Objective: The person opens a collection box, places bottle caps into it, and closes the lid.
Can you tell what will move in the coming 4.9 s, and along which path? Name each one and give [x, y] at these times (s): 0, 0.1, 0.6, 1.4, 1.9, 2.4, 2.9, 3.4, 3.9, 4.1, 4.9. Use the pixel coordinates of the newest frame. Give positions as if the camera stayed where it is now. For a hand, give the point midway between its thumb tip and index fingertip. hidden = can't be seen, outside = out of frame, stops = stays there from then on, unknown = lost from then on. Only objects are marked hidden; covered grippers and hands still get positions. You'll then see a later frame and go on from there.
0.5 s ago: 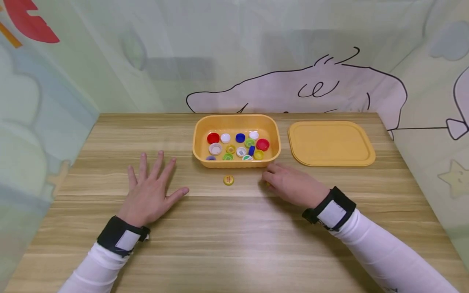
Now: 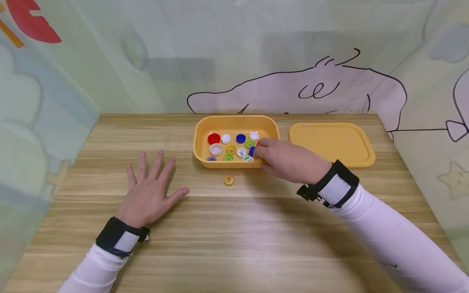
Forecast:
gold bottle cap: [255, 162] [252, 158] [238, 137] [237, 142] stops
gold bottle cap: [229, 180] [229, 180] [229, 180] [229, 180] hidden hidden hidden hidden [256, 130] [258, 129] [258, 133]
right hand: [263, 166] [258, 158] [240, 142] [232, 152] [228, 180] [229, 184] [229, 187] [232, 169] [259, 138] [261, 136] [279, 124]

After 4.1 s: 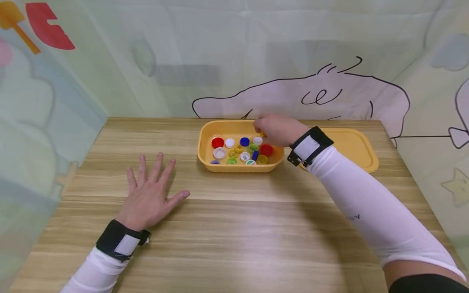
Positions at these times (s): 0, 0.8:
right hand: [264, 140] [281, 129]

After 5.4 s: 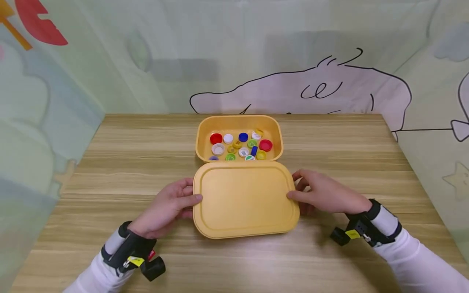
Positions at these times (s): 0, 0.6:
yellow plastic lid: [245, 199] [243, 163]
left hand: [210, 189] [196, 163]
right hand: [292, 190] [293, 160]

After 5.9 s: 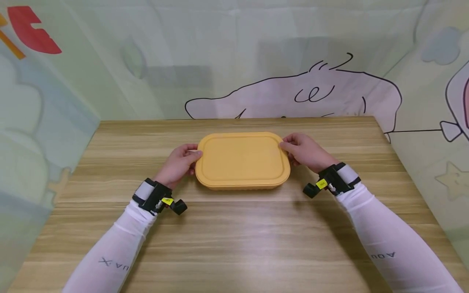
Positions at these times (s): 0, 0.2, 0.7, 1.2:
left hand: [207, 150] [207, 150] [206, 149] [193, 141]
right hand: [285, 145] [284, 145] [285, 144] [297, 137]

